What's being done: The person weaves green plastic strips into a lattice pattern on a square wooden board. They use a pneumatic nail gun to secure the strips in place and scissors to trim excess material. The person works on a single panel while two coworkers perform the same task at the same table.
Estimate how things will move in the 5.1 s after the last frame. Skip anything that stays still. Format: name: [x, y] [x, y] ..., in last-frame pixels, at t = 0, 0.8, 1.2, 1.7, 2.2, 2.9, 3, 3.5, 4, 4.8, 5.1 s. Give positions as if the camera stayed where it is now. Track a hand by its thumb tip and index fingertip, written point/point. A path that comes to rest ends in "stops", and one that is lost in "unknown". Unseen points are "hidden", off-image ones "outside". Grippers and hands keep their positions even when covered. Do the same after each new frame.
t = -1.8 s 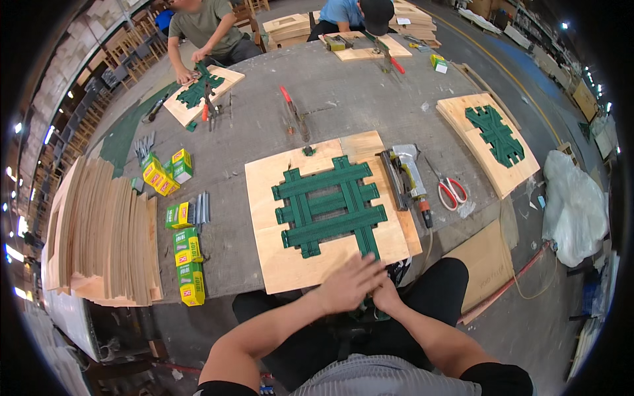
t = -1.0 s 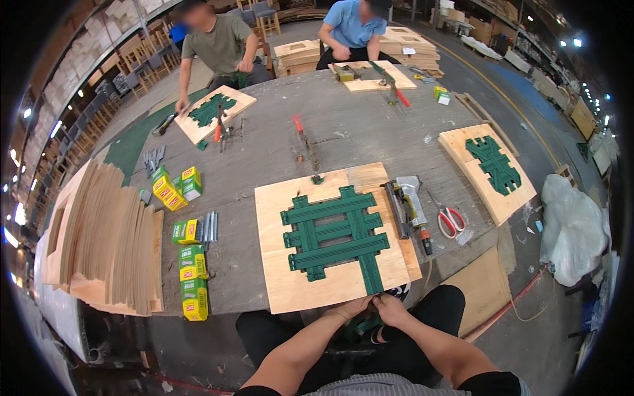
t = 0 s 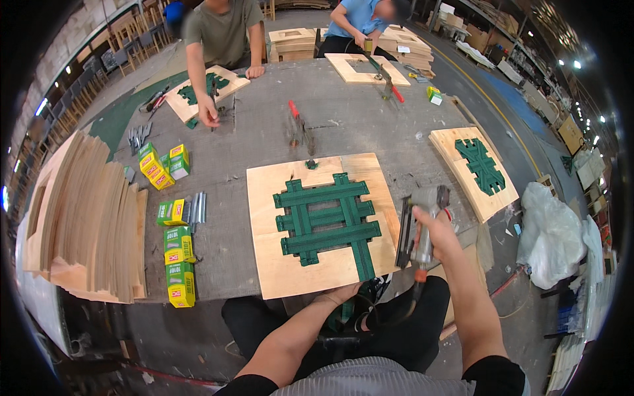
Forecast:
silver pneumatic nail gun: [424, 230] [388, 269] [378, 271] [409, 273] [393, 264] [382, 264] [383, 263] [378, 268] [408, 253] [416, 222] [416, 222]
long green strip: [366, 269] [369, 270] [367, 269] [369, 276] [340, 270] [343, 271] [344, 270] [343, 268] [335, 280] [356, 249] [356, 249]
wooden panel with finished green lattice: [206, 90] [206, 90] [206, 90] [206, 90] [206, 90] [206, 90] [206, 90] [206, 90] [206, 90] [206, 90] [500, 168]
left hand: [365, 278]/[362, 262] [368, 277]/[365, 265] [368, 279]/[364, 269] [374, 287]/[369, 290] [354, 219]/[359, 228] [356, 217]/[362, 227] [356, 217]/[361, 228] [353, 215]/[359, 225] [355, 236]/[349, 237] [356, 256]/[350, 255] [356, 258]/[350, 257]
right hand: [414, 215]/[418, 213] [372, 270]/[376, 271] [365, 273]/[370, 274] [394, 266]/[398, 262] [377, 263]/[382, 257] [367, 267]/[374, 260] [367, 266]/[374, 260] [362, 267]/[369, 260] [400, 231]/[400, 235] [427, 214]/[435, 204] [456, 191]/[448, 197]

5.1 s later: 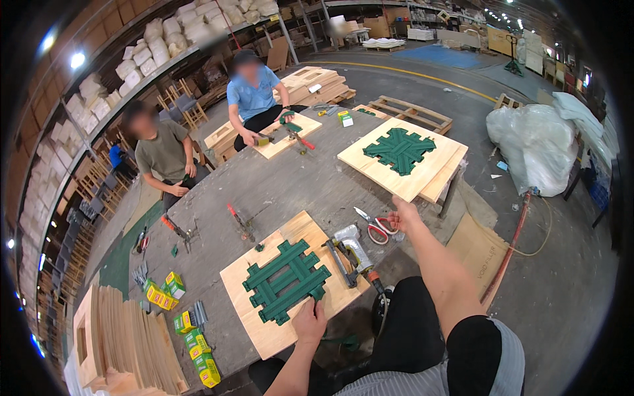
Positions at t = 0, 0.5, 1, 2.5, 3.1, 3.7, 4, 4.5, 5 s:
red and white scissors: [376, 225] [376, 225] [376, 225] [369, 223] [352, 280] [346, 283] [338, 285] [337, 289] [379, 224]
long green strip: [318, 295] [314, 298] [316, 297] [313, 318] [313, 316] [313, 317] [314, 319] [313, 320] [302, 332]
wooden panel with finished green lattice: [400, 152] [404, 158] [432, 163] [410, 150] stops
left hand: [320, 302]/[317, 303] [316, 305]/[313, 303] [318, 304]/[316, 303] [304, 295]/[304, 294] [299, 277]/[306, 281] [298, 281]/[305, 285] [299, 282]/[308, 287] [299, 284]/[307, 288] [302, 330]/[300, 322]
right hand: [391, 195]/[392, 202] [430, 204]/[427, 208] [426, 197]/[422, 202] [378, 231]/[380, 216] [365, 289]/[361, 270] [358, 290]/[350, 275] [349, 293]/[338, 278] [347, 293]/[339, 282] [383, 225]/[384, 213]

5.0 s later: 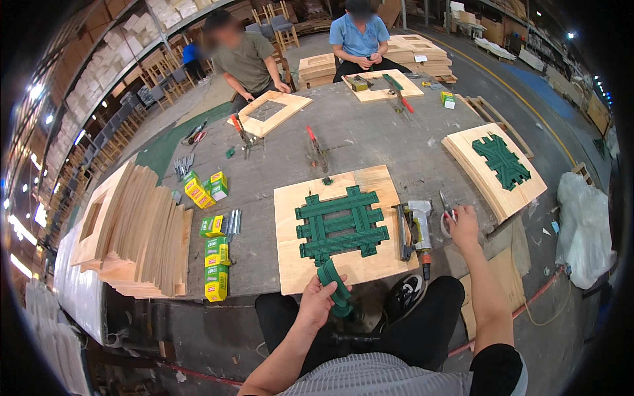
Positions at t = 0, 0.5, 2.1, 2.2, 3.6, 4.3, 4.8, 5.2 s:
long green strip: [334, 284] [348, 269] [339, 253] [339, 254] [343, 257] [345, 252] [346, 254] [345, 258]
left hand: [335, 281]/[336, 272] [340, 243]/[341, 239] [327, 201]/[330, 212] [326, 200]/[329, 211] [332, 205]/[329, 205] [330, 215]/[327, 203] [340, 211]/[332, 197] [338, 212]/[331, 196]
right hand: [449, 215]/[454, 205] [350, 295]/[352, 294] [341, 265]/[341, 257] [340, 266]/[341, 257] [341, 207]/[341, 203] [338, 193]/[339, 193] [336, 191]/[339, 190] [417, 197]/[423, 197]

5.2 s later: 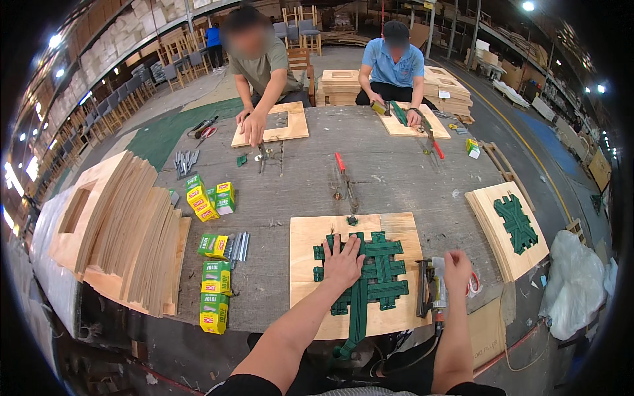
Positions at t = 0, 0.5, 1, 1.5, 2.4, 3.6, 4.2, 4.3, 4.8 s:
silver pneumatic nail gun: [433, 284] [439, 281] [388, 247] [378, 248] [376, 252] [429, 254] [420, 256] stops
long green strip: [359, 302] [361, 300] [367, 302] [369, 304] [370, 307] [366, 310] [365, 328] [370, 329] [365, 332]
left hand: [363, 255]/[357, 236] [365, 254]/[360, 236] [367, 255]/[362, 237] [364, 255]/[363, 236] [361, 255]/[357, 250] [340, 344]/[340, 338] [367, 337]/[372, 342] [371, 347]/[378, 352] [360, 358]/[360, 357]
right hand: [443, 254]/[448, 253] [436, 276]/[440, 273] [374, 233]/[378, 230] [364, 236]/[368, 235] [359, 240]/[363, 240] [421, 243]/[427, 245] [396, 307]/[391, 312] [382, 319]/[375, 327] [362, 303]/[354, 312]

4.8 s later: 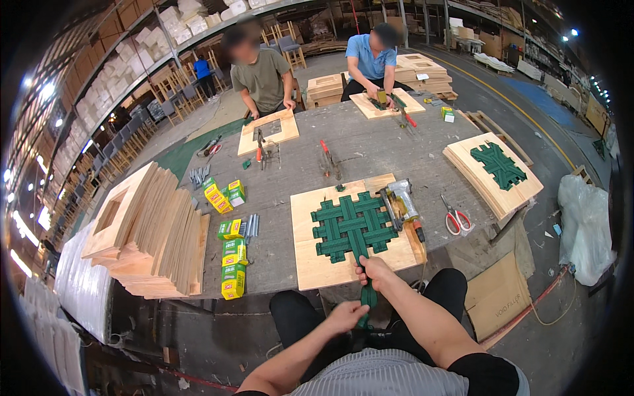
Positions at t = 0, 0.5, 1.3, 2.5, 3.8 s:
left hand: [367, 307]/[369, 308] [357, 282]/[367, 253] [358, 284]/[370, 265] [362, 315]/[367, 300] [374, 285]/[373, 276]
right hand: [360, 255]/[354, 265] [364, 271]/[358, 281] [365, 287]/[360, 297] [364, 291]/[364, 301] [407, 206]/[414, 201]

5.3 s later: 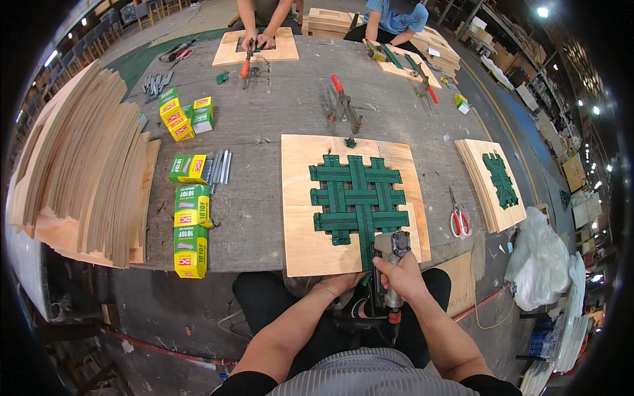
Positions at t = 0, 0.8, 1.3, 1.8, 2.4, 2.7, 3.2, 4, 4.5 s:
silver pneumatic nail gun: [390, 265] [405, 270] [402, 271] [393, 262] [387, 260] [386, 262] [427, 219] [427, 201] [427, 201]
long green strip: [368, 255] [366, 257] [341, 258] [339, 257] [341, 255] [342, 255] [336, 250] [331, 252] [334, 261]
left hand: [369, 271]/[366, 256] [370, 270]/[367, 269] [361, 215]/[364, 222] [360, 206]/[368, 211] [360, 207]/[367, 213] [361, 207]/[368, 212] [354, 202]/[357, 211] [348, 203]/[349, 212] [350, 204]/[352, 215]
right hand: [375, 260]/[379, 259] [391, 261]/[395, 258] [386, 262]/[389, 257] [377, 256]/[382, 251] [370, 256]/[378, 239] [370, 256]/[374, 248] [421, 197]/[415, 204] [442, 206]/[446, 204] [456, 226]/[460, 208]

